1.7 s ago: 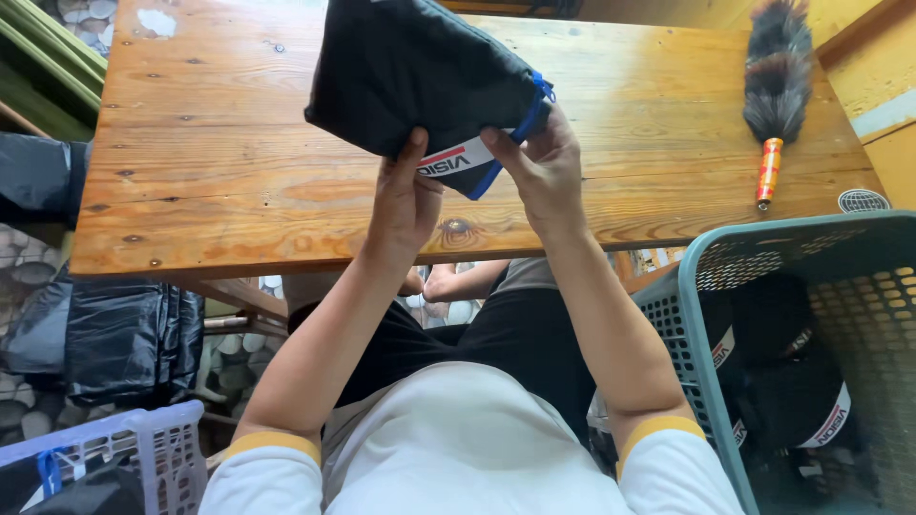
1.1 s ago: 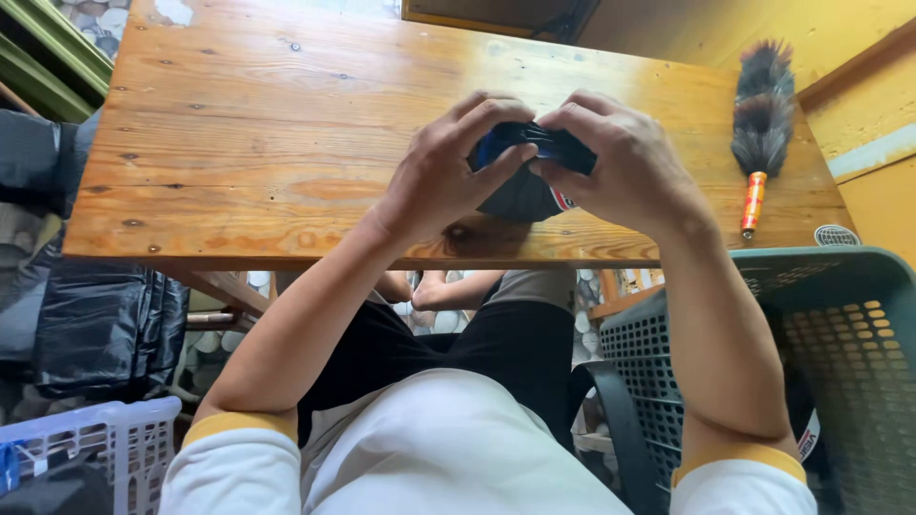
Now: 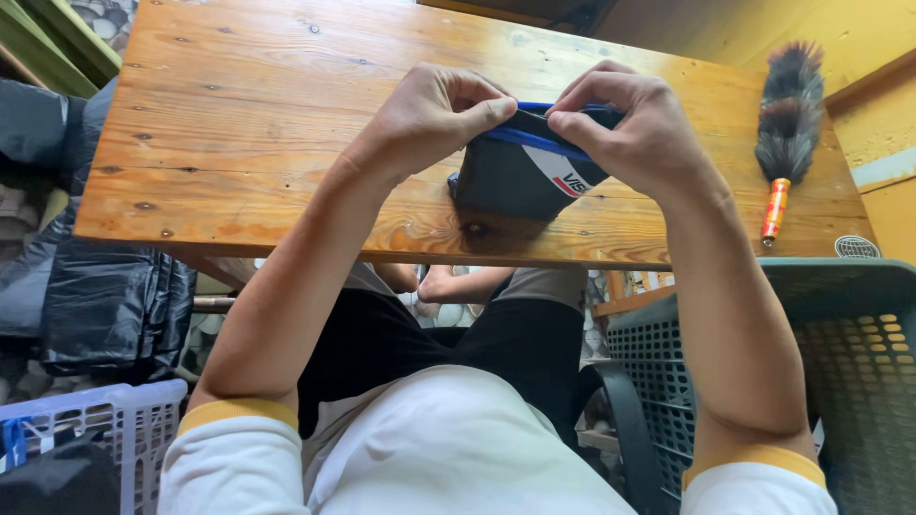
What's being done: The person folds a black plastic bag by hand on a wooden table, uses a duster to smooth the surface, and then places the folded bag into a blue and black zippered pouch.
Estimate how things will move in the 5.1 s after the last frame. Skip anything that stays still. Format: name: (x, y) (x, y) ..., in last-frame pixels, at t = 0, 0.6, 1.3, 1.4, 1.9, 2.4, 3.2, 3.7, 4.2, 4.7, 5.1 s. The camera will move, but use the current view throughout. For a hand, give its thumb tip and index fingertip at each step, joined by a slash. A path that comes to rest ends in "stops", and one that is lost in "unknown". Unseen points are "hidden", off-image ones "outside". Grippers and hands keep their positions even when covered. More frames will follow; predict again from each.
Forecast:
black zippered pouch with blue trim: (527, 166) (524, 163) (521, 165) (519, 165) (515, 163) (515, 165) (521, 165) (522, 175) (491, 194) (496, 207) (486, 199)
left hand: (514, 103)/(520, 110) (511, 100)/(516, 83) (506, 103)/(514, 96) (501, 104)/(512, 97) (505, 99)/(513, 91) (513, 121)/(513, 103) (524, 119)/(521, 93) (525, 134)/(522, 104) (509, 135)/(519, 106) (490, 149)/(487, 149) (495, 144)/(513, 136)
right hand: (551, 115)/(554, 121) (545, 113)/(550, 99) (545, 112)/(539, 108) (542, 111)/(543, 104) (519, 134)/(528, 117) (521, 128)/(535, 115) (541, 114)/(544, 104) (540, 120)/(544, 113) (491, 143)/(491, 126) (474, 156)/(477, 149) (457, 148)/(482, 131)

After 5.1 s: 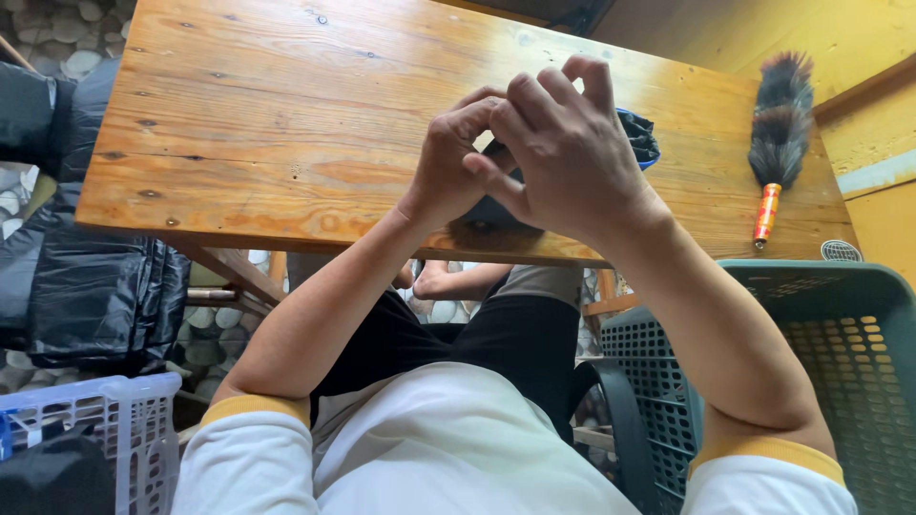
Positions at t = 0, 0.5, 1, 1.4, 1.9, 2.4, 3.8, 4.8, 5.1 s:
black zippered pouch with blue trim: (501, 193) (503, 186) (523, 182) (522, 176) (531, 168) (522, 167) (507, 176) (478, 187) (486, 185)
left hand: (510, 139)/(529, 132) (521, 127)/(530, 112) (524, 126)/(524, 92) (514, 122)/(509, 113) (511, 116)/(508, 104) (497, 122)/(494, 105) (493, 138)/(496, 108) (487, 130)/(492, 112) (490, 134)/(493, 102)
right hand: (477, 141)/(502, 126) (514, 102)/(529, 106) (540, 85)/(553, 96) (540, 80)/(552, 90) (544, 136)/(553, 96) (528, 141)/(533, 125) (508, 133)/(504, 133) (472, 117)/(471, 94) (497, 108)/(483, 81)

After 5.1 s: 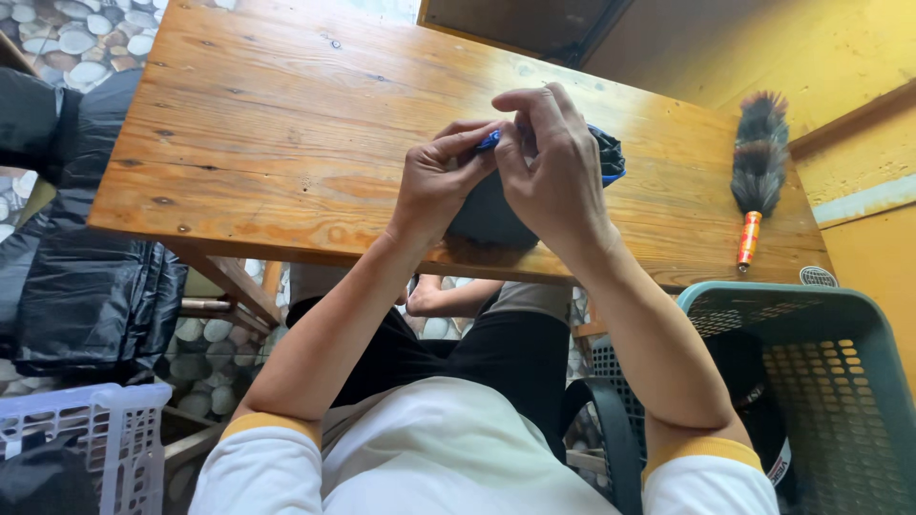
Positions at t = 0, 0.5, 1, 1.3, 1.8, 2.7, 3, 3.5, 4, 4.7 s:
black zippered pouch with blue trim: (497, 200) (511, 174) (515, 187) (515, 187) (521, 191) stops
left hand: (501, 153)/(505, 124) (479, 127)/(483, 106) (537, 162)/(537, 120) (535, 159)/(538, 133) (539, 159)/(532, 158) (533, 166)/(517, 175) (533, 169)/(521, 171) (537, 187)/(524, 157) (536, 184)/(520, 163) (525, 184)/(525, 144)
right hand: (511, 129)/(499, 104) (552, 166)/(563, 120) (558, 166)/(561, 140) (560, 163)/(564, 137) (562, 167)/(560, 157) (556, 164)/(557, 147) (544, 184)/(555, 162) (549, 183)/(555, 172) (551, 171)/(556, 142) (550, 171)/(553, 159)

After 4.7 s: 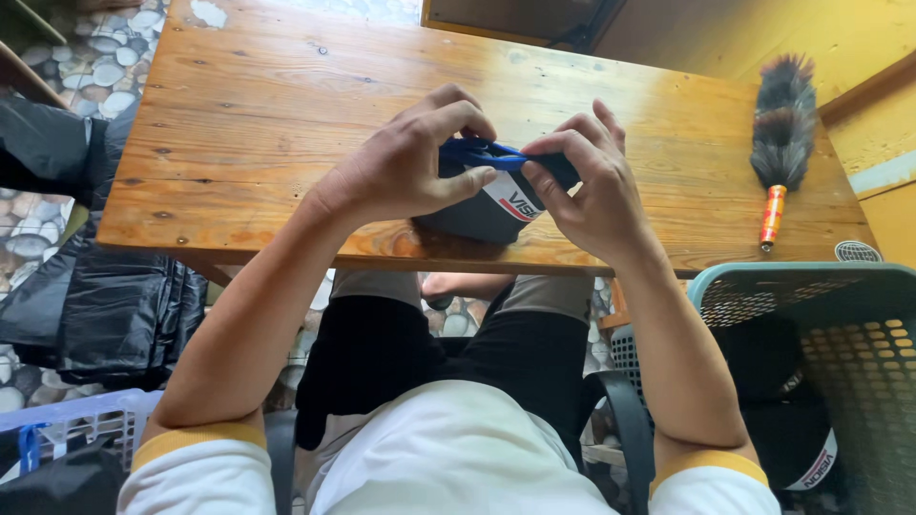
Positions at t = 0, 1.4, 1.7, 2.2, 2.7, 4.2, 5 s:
black zippered pouch with blue trim: (490, 195) (477, 191) (474, 189) (483, 196) (481, 197) (472, 189) (470, 187)
left hand: (493, 182)/(491, 140) (467, 125)/(487, 91) (429, 140)/(440, 127) (475, 180)/(477, 136) (480, 173)/(473, 149) (430, 141)/(434, 133) (442, 142)/(456, 124)
right hand: (524, 165)/(527, 153) (509, 161)/(514, 149) (508, 159)/(513, 146) (507, 161)/(511, 148) (506, 159)/(507, 141) (489, 159)/(490, 152) (490, 156)/(492, 148)

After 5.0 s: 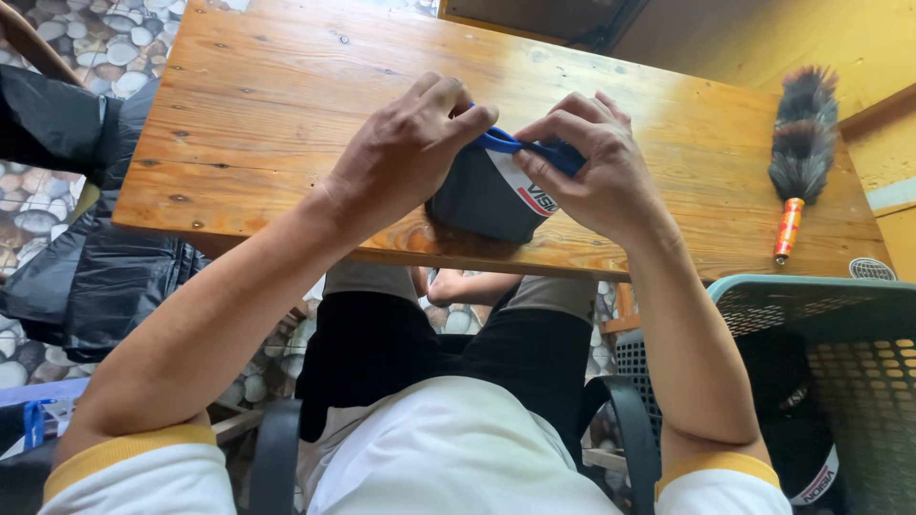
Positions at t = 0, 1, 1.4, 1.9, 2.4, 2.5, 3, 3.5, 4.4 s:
black zippered pouch with blue trim: (494, 186) (510, 191) (520, 188) (526, 188) (528, 186) (528, 185) (535, 189) (538, 189) (556, 157)
left hand: (468, 139)/(484, 122) (517, 151)/(546, 134) (527, 155)/(548, 126) (524, 162)/(540, 118) (520, 160)/(542, 126) (521, 156)/(544, 126) (545, 135)/(576, 126) (550, 136)/(581, 125) (601, 107)/(593, 56)
right hand: (517, 157)/(519, 148) (523, 162)/(545, 124) (579, 171)/(592, 145) (577, 165)/(577, 146) (579, 170)/(576, 162) (577, 170)/(575, 160) (577, 169)/(601, 138) (588, 165)/(590, 160) (629, 122)/(622, 119)

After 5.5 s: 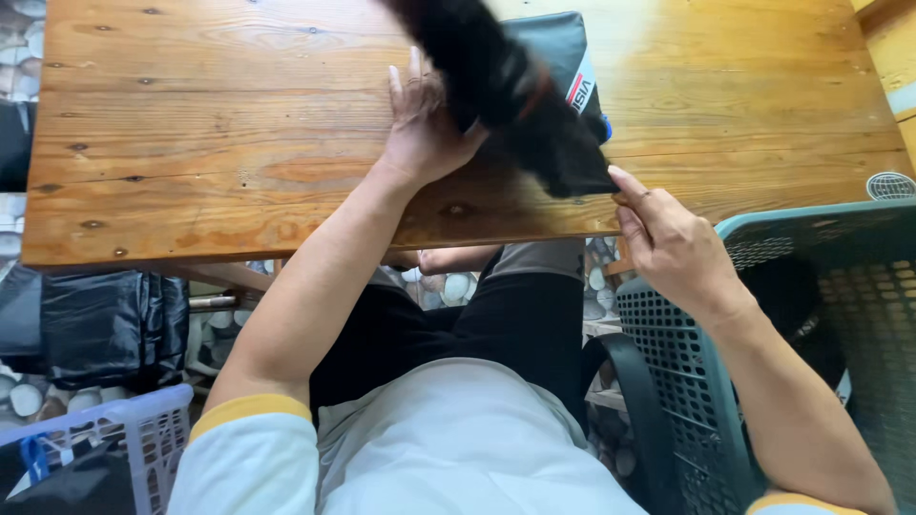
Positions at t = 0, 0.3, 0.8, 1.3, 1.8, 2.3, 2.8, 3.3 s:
black zippered pouch with blue trim: (537, 79) (522, 81) (541, 68) (521, 90) (517, 104) (551, 77) (815, 279) (883, 416)
feather duster with orange handle: (512, 93) (531, 79) outside (650, 66) (620, 100) (740, 96) hidden hidden
left hand: (496, 116)/(445, 58) (499, 115)/(439, 58) (506, 122)/(466, 38) (444, 105)/(480, 66) (446, 113)/(491, 97) (503, 112)/(498, 64) (801, 239)/(748, 237) (835, 387)/(818, 361)
right hand: (638, 206)/(629, 157) (634, 194)/(628, 156) (617, 60)/(623, 62) (654, 174)/(657, 138) (670, 192)/(670, 164) (721, 116)/(766, 83) unknown

